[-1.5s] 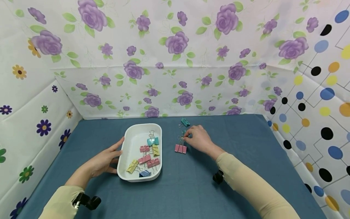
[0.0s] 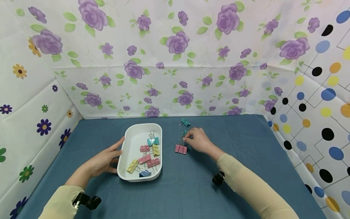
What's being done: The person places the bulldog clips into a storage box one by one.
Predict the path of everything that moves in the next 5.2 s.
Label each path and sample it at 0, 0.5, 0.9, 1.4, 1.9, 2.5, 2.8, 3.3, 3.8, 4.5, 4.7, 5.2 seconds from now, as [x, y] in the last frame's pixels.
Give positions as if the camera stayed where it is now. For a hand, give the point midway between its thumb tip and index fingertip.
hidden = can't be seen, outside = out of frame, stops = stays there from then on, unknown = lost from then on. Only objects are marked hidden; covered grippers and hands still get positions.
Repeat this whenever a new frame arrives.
pink bulldog clip: [181, 149] [181, 150] [180, 149] [181, 146] [180, 142] [181, 137] [181, 133] [179, 128] [175, 124] [167, 121] [166, 121] [162, 122]
right hand: [182, 139] [182, 140] [182, 139] [182, 136] [183, 132] [183, 127] [183, 124] [182, 119] [178, 115] [171, 113] [169, 113] [166, 113]

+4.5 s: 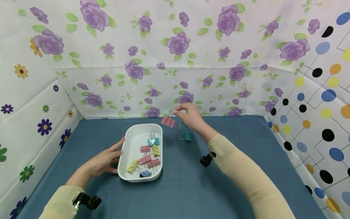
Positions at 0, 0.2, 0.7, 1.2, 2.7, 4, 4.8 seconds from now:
pink bulldog clip: [168, 122] [166, 122] [162, 123] [159, 124] [148, 131] [145, 144] [145, 144]
right hand: [172, 113] [170, 113] [166, 114] [162, 115] [150, 122] [155, 119] [166, 115]

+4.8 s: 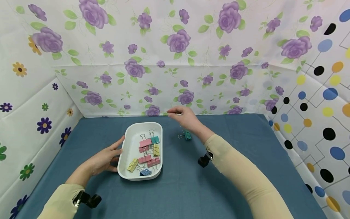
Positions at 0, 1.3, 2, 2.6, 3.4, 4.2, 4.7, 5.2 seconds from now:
right hand: [166, 114] [182, 118] [184, 124] [184, 130] stops

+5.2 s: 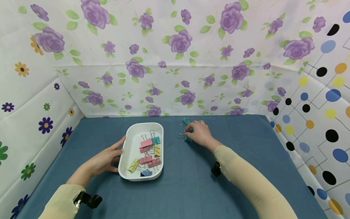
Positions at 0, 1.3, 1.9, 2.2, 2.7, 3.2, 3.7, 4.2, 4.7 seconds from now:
teal bulldog clip: [187, 137] [187, 135] [188, 133] [189, 132] [189, 131] [189, 130] [188, 130] [186, 131] [184, 132]

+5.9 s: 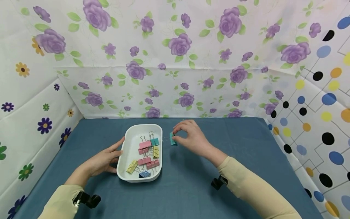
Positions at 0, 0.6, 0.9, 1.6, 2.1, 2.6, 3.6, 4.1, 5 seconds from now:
teal bulldog clip: [173, 139] [165, 141] [161, 142] [155, 146] [154, 148] [157, 155] stops
right hand: [171, 136] [163, 137] [159, 138] [152, 142] [150, 145] [149, 144] [154, 139] [160, 134] [171, 130]

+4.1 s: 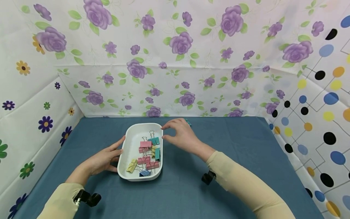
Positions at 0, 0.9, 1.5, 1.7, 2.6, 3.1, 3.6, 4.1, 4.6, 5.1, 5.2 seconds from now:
right hand: [161, 133] [172, 129] [181, 123] [183, 121] [190, 115] [189, 114] [187, 114] [185, 116] [184, 117] stops

